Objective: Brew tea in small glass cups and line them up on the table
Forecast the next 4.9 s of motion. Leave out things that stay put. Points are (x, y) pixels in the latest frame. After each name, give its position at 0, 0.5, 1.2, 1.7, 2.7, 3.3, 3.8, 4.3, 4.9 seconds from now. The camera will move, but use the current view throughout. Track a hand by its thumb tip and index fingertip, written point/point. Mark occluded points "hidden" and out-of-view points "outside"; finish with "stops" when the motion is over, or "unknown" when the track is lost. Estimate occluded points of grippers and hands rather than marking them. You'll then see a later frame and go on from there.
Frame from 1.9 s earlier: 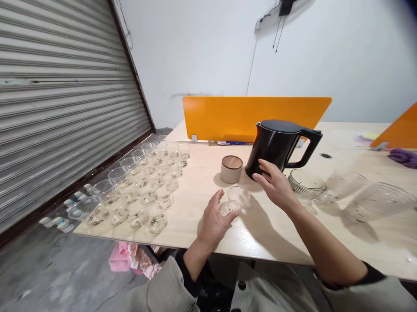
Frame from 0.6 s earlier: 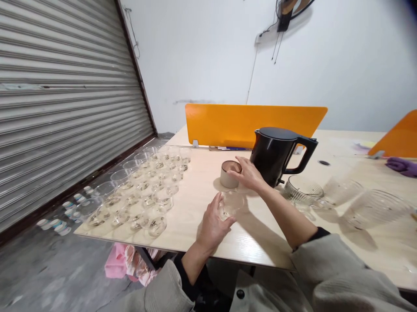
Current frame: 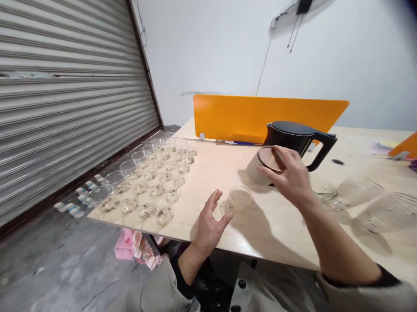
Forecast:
beige ceramic tea canister: (262, 168) (239, 238) (235, 230) (243, 231) stops
round wooden canister lid: (271, 159) (254, 230) (241, 225) (279, 217) (315, 231) stops
long golden spoon: hidden hidden hidden hidden (321, 195) (301, 210) (274, 231) (262, 237) (269, 218)
left hand: (231, 213)/(219, 191) (247, 261)/(234, 214) (248, 242)/(235, 207) (250, 253)/(235, 211) stops
right hand: (260, 167)/(271, 147) (247, 241)/(252, 207) (230, 232)/(240, 200) (269, 222)/(272, 196) (319, 190)/(317, 190) unknown

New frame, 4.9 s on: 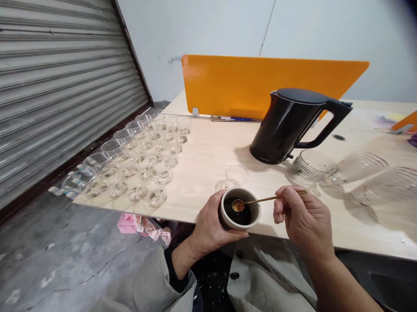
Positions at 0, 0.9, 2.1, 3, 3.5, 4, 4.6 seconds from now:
long golden spoon: (268, 198) (269, 191) (262, 169) (368, 174) (372, 173) (344, 173) (344, 175)
right hand: (285, 189)/(278, 195) (291, 177)/(286, 184) (275, 165)/(268, 169) (382, 190)/(377, 184) (388, 190)/(384, 186) (350, 173)/(344, 173) unknown

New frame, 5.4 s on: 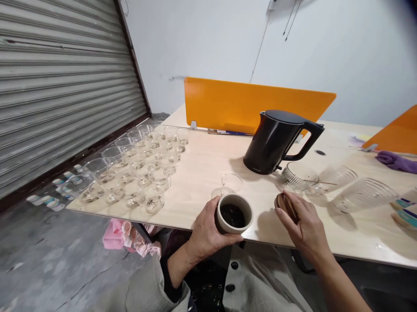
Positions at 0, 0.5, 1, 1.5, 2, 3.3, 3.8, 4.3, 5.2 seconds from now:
beige ceramic tea canister: (234, 215) (223, 219) (223, 219) (251, 183) (230, 157) stops
round wooden canister lid: (286, 207) (229, 214) (227, 214) (267, 176) (231, 145) stops
left hand: (242, 237)/(223, 196) (240, 237)/(223, 198) (242, 239)/(224, 199) (243, 249)/(228, 201) (240, 239)/(231, 205) (240, 236)/(233, 209) (240, 236)/(233, 211) (279, 228)/(269, 197) (262, 176)/(257, 175)
right hand: (278, 209)/(282, 190) (223, 223)/(222, 193) (219, 232)/(218, 196) (251, 186)/(255, 153) (224, 152)/(227, 138) (225, 156)/(226, 140) (310, 131)/(320, 129) unknown

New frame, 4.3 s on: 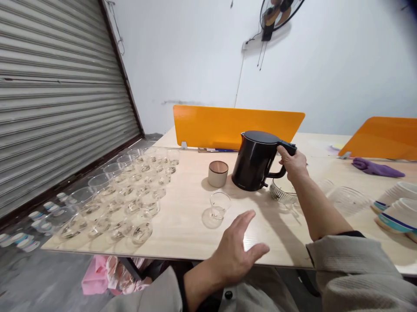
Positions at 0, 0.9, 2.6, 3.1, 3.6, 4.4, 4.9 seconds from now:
black electric kettle: (254, 160) (254, 163) (293, 218) (282, 220) (280, 226) (278, 224) (276, 223)
left hand: (266, 245)/(255, 213) (249, 191)/(244, 191) (263, 249)/(276, 252) (265, 249)/(275, 253) (270, 248)/(281, 259) stops

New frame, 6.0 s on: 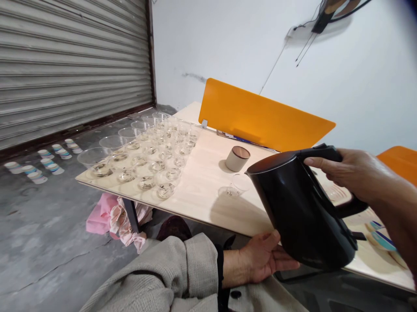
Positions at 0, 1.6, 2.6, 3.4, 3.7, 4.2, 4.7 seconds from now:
black electric kettle: (300, 210) (314, 204) (284, 165) (278, 155) stops
left hand: (279, 229)/(288, 241) (280, 229)/(278, 225) unknown

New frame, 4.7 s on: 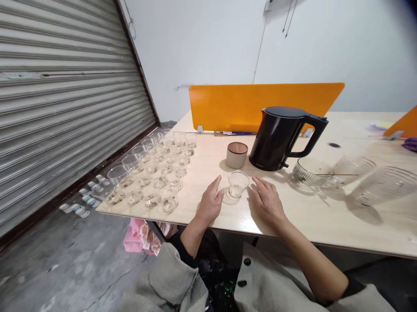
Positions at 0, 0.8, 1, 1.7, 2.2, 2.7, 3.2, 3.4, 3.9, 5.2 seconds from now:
left hand: (224, 190)/(222, 175) (228, 194)/(228, 181) (228, 195)/(229, 183) (228, 195)/(228, 182) (225, 193)/(224, 181) stops
right hand: (254, 189)/(251, 179) (247, 194)/(243, 183) (245, 194)/(241, 185) (246, 194)/(242, 184) (250, 194)/(251, 183) unknown

